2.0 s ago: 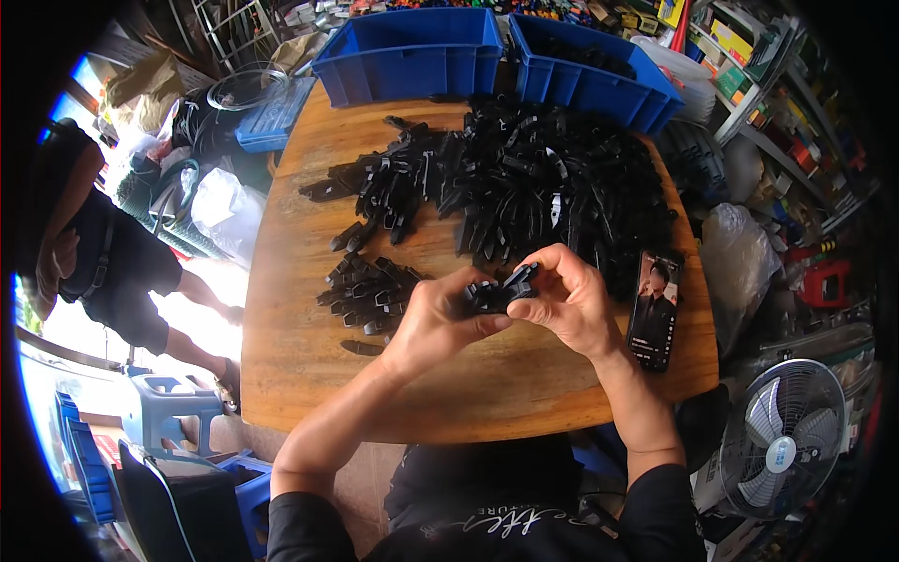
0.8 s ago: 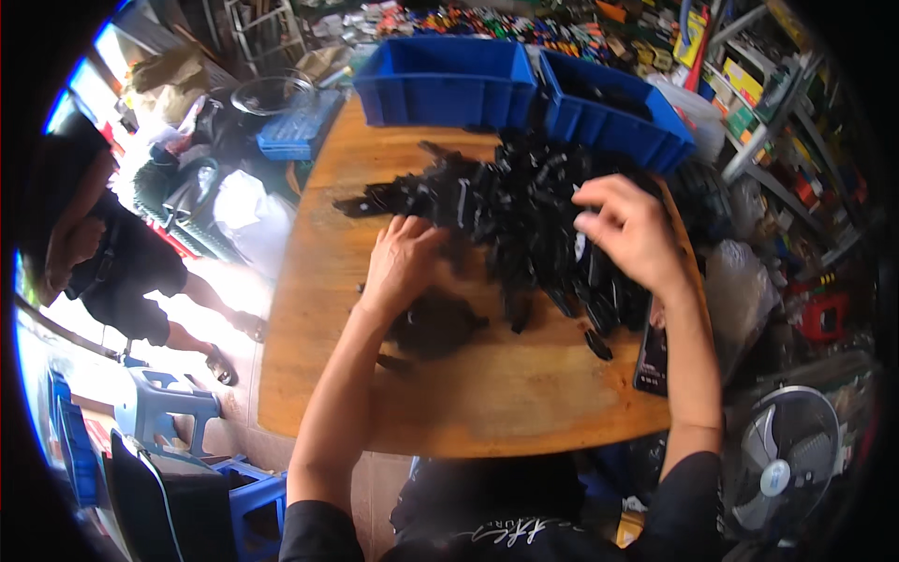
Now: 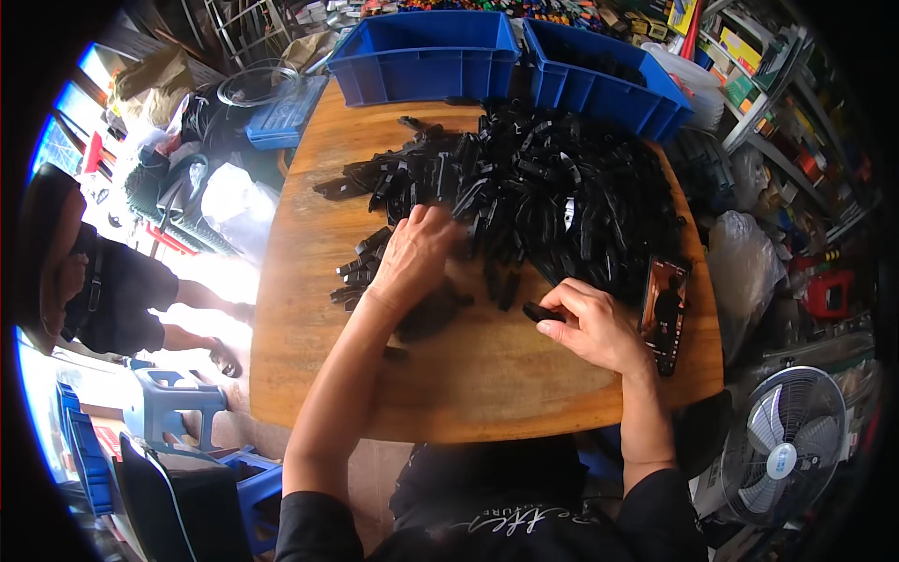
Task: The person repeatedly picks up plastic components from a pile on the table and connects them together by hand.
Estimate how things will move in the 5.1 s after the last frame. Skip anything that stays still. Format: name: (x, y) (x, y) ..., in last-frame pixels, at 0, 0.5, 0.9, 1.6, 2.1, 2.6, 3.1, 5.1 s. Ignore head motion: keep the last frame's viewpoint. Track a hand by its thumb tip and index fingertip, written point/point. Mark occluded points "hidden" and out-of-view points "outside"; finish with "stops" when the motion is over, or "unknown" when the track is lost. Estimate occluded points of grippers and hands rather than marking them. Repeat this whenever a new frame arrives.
stack of black plastic parts: hidden (441, 203) (488, 273) (503, 295) (392, 226) (348, 198) (382, 180) (505, 286)
black plastic clip piece: (542, 313) (531, 334) (511, 286) (510, 292) hidden hidden hidden hidden
left hand: (436, 250)/(451, 236) (444, 224)/(436, 205) (489, 296)/(489, 265) (513, 320)/(507, 285) (407, 242)/(396, 226) (367, 206)/(354, 195) (395, 194)/(384, 179) (520, 311)/(505, 279)
right hand: (549, 326)/(552, 309) (530, 337)/(524, 318) (525, 286)/(534, 275) (521, 304)/(528, 273) (537, 271)/(543, 253) (517, 312)/(508, 295) (520, 306)/(510, 288) (520, 284)/(538, 228)

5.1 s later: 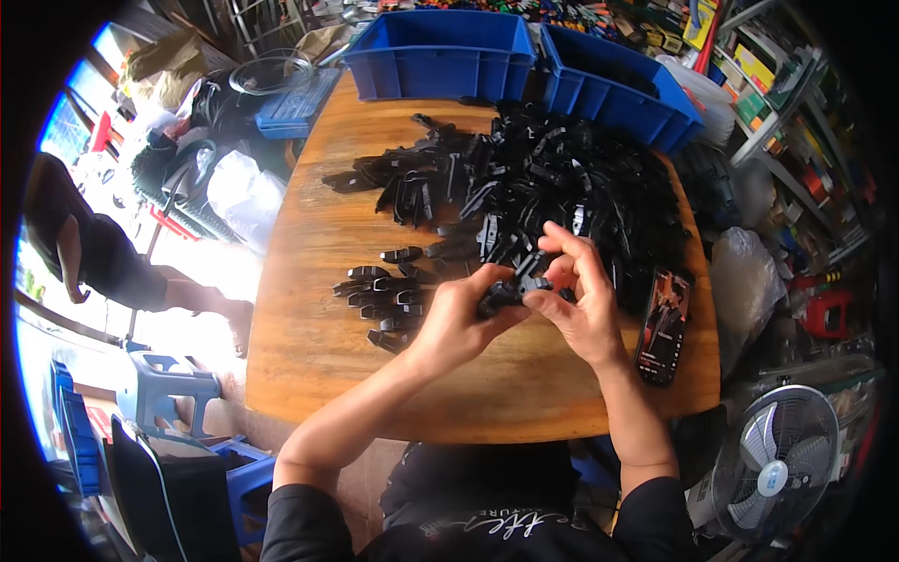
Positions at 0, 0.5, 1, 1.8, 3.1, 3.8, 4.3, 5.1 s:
stack of black plastic parts: (511, 288) (514, 303) (355, 187) (376, 211) hidden (434, 256) (506, 310) (501, 279)
left hand: (525, 314)/(512, 280) (521, 318)/(525, 285) (362, 208)/(349, 185) (378, 224)/(379, 198) (434, 252)/(417, 234) (474, 267)/(467, 250) (488, 317)/(503, 285) (500, 306)/(501, 272)
right hand: (527, 286)/(547, 232) (517, 322)/(529, 283) (546, 270)/(549, 254) (505, 304)/(497, 284) (504, 304)/(505, 290) (506, 304)/(503, 272) (513, 306)/(513, 299) (526, 301)/(535, 278)

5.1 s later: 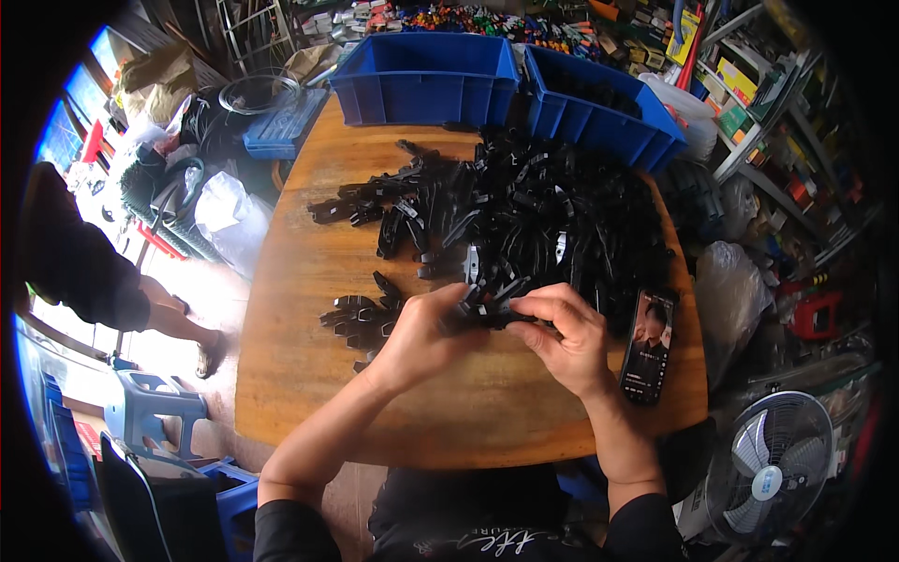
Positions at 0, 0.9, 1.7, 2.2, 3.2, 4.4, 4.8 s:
stack of black plastic parts: (485, 308) (518, 335) hidden hidden hidden hidden hidden
stack of black plastic parts: hidden hidden hidden hidden (481, 290) (486, 311) (497, 316)
left hand: (484, 334)/(484, 300) (511, 364)/(509, 277) (356, 244)/(360, 216) (367, 255)/(366, 243) (485, 316)/(481, 304) (487, 346)/(489, 310) (502, 346)/(484, 319)
right hand: (509, 329)/(518, 306) (486, 372)/(502, 302) (552, 248)/(554, 235) (512, 335)/(504, 322) (519, 318)/(516, 304) (511, 330)/(510, 312) (506, 325)/(519, 293)

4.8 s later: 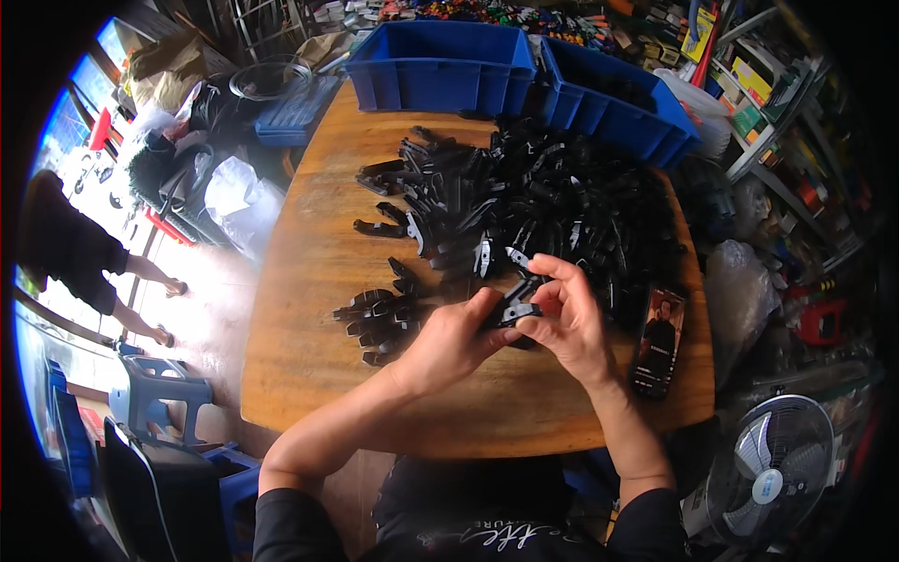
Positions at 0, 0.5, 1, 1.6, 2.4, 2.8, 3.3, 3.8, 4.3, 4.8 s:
stack of black plastic parts: (511, 305) (454, 267) (375, 241) (440, 277) (480, 291) (483, 294) (474, 307) (387, 249) (424, 263) (463, 291)
black plastic clip piece: hidden hidden hidden hidden hidden hidden hidden hidden (467, 319) (504, 289)
left hand: (515, 335)/(498, 308) (452, 284)/(457, 257) (365, 245)/(364, 232) (464, 294)/(461, 279) (488, 313)/(472, 284) (481, 320)/(483, 279) (464, 315)/(474, 283) (418, 259)/(422, 259) (443, 281)/(451, 265) (480, 317)/(475, 308)
right hand: (520, 314)/(534, 283) (509, 328)/(516, 289) (501, 284)/(494, 261) (502, 295)/(508, 274) (502, 294)/(507, 260) (478, 314)/(487, 278) (503, 306)/(493, 294) (444, 356)/(431, 341) (480, 334)/(484, 317) (503, 297)/(505, 279)

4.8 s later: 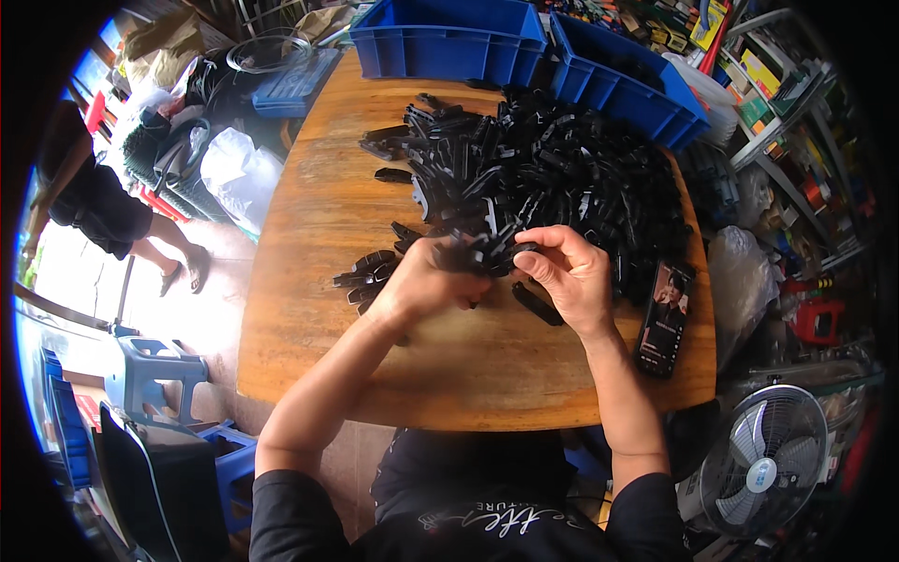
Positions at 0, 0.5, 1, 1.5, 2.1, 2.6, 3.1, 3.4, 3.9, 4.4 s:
stack of black plastic parts: (471, 256) (482, 259) (497, 265) (501, 263) (505, 258) (508, 275) (632, 78) hidden hidden hidden
stack of black plastic parts: hidden hidden hidden hidden hidden hidden hidden hidden (466, 215) (511, 268)
black plastic clip piece: hidden hidden hidden hidden hidden hidden (542, 277) (542, 277) (539, 278) (523, 270)
left hand: (488, 283)/(483, 274) (504, 285)/(494, 268) (511, 295)/(503, 272) (517, 298)/(498, 283) (513, 290)/(502, 266) (510, 300)/(504, 224) (426, 216)/(426, 204) (399, 214)/(383, 207) (448, 240)/(468, 228) (525, 301)/(504, 266)
right hand: (513, 263)/(515, 245) (509, 262)/(519, 228) (515, 271)/(524, 250) (519, 280)/(520, 255) (520, 275)/(516, 252) (482, 315)/(498, 234) (617, 60)/(625, 75) (583, 121)/(581, 105) (540, 286)/(539, 271) (522, 279)/(530, 257)

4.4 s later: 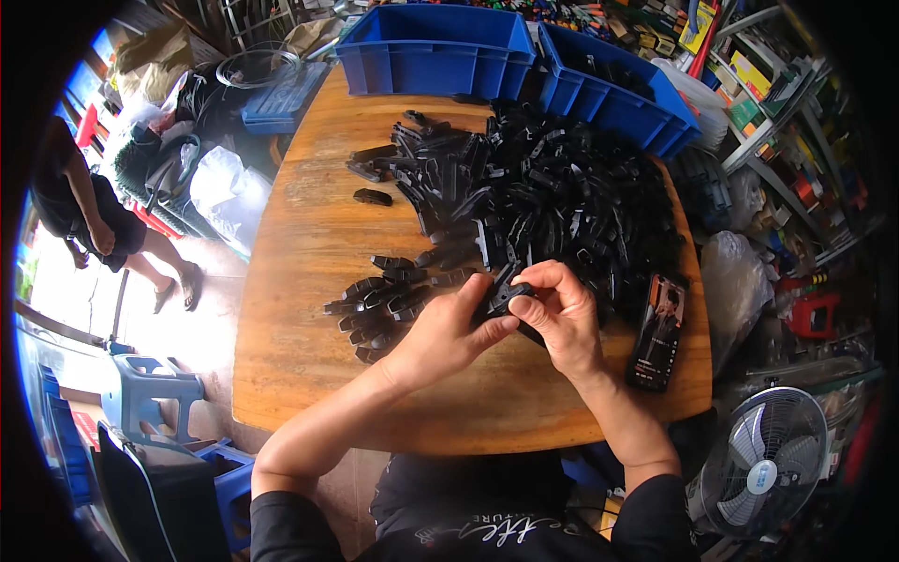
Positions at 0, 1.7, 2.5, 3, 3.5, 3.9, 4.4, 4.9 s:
stack of black plastic parts: (501, 294) (433, 263) (477, 200) (498, 288) (500, 296) (437, 264) (460, 280) (473, 281)
black plastic clip piece: hidden (468, 320) (550, 272) (524, 300) (519, 293) hidden hidden hidden
left hand: (516, 327)/(494, 291) (432, 275)/(436, 249) (467, 242)/(483, 217) (504, 311)/(504, 284) (503, 327)/(492, 293) (428, 272)/(437, 246) (443, 291)/(456, 265) (487, 308)/(491, 288)
right hand: (513, 305)/(521, 282) (483, 323)/(463, 308) (546, 283)/(550, 263) (521, 311)/(525, 289) (509, 316)/(521, 273) (556, 266)/(554, 260) (533, 288)/(538, 271) (533, 295)/(524, 269)

